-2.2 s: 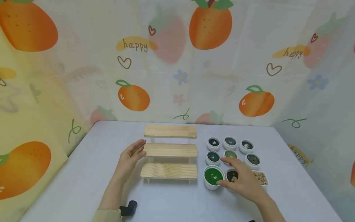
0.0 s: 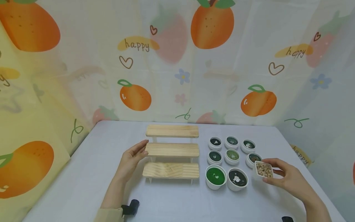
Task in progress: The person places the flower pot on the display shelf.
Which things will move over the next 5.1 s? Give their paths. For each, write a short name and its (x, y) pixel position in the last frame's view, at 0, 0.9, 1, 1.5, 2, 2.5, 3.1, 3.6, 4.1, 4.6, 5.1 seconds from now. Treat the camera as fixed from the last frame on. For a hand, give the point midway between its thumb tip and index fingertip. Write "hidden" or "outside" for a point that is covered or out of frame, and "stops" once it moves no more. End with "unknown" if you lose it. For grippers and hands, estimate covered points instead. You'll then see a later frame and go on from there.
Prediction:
square white pot with pebbles: (263, 171) (188, 172) (182, 171) (164, 170) (154, 166) (151, 166) stops
right hand: (256, 169) (183, 171) (178, 171) (160, 169) (150, 165) (148, 164) (148, 164) (149, 164) (155, 161) (169, 156) (192, 153)

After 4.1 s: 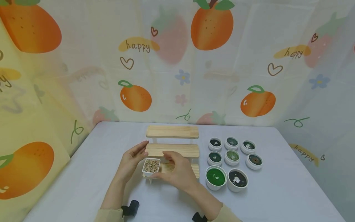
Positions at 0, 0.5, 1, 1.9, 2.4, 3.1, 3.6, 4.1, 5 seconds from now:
large round white pot with dark gray top: (237, 180) (237, 180) (237, 180) (237, 180) (237, 180) (238, 179) (238, 179) (239, 178) (242, 169)
right hand: (155, 162) (169, 157) (192, 154) (228, 161) (232, 171) (234, 176) (234, 176) (234, 175) (238, 167)

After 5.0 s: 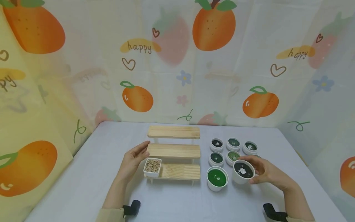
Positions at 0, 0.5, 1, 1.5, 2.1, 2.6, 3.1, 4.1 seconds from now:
large round white pot with dark gray top: (243, 171) (234, 166) (221, 164) (210, 165) (197, 166) (189, 167) (180, 166) (174, 167)
right hand: (239, 168) (231, 163) (218, 161) (206, 163) (194, 164) (185, 165) (176, 165) (171, 166)

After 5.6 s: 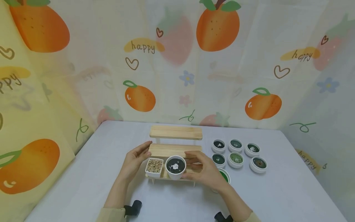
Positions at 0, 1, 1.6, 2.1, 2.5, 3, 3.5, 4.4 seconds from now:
large round white pot with bright green top: (223, 177) (223, 177) (219, 179) (219, 179) (219, 179) (218, 179) (218, 174) (205, 172)
right hand: (180, 163) (212, 167) (214, 174) (215, 176) (215, 177) (214, 175) (214, 171) (202, 168)

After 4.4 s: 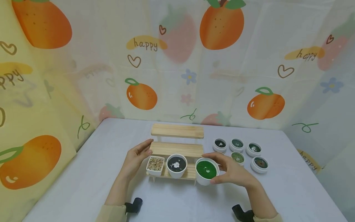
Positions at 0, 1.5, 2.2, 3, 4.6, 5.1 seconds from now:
large round white pot with bright green top: (206, 171) (199, 166) stops
right hand: (203, 167) (195, 162) (196, 162) (214, 155) (259, 152) (259, 157)

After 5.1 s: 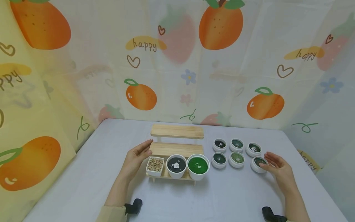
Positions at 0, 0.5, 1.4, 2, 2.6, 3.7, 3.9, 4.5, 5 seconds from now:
small round white pot with brown-spotted dark green top: (259, 164) (260, 164) (260, 164) (263, 158) (249, 148) (194, 140) (184, 142) (169, 143) (163, 144)
right hand: (258, 157) (256, 160) (254, 163) (257, 157) (244, 146) (190, 140) (181, 141) (165, 142) (159, 143)

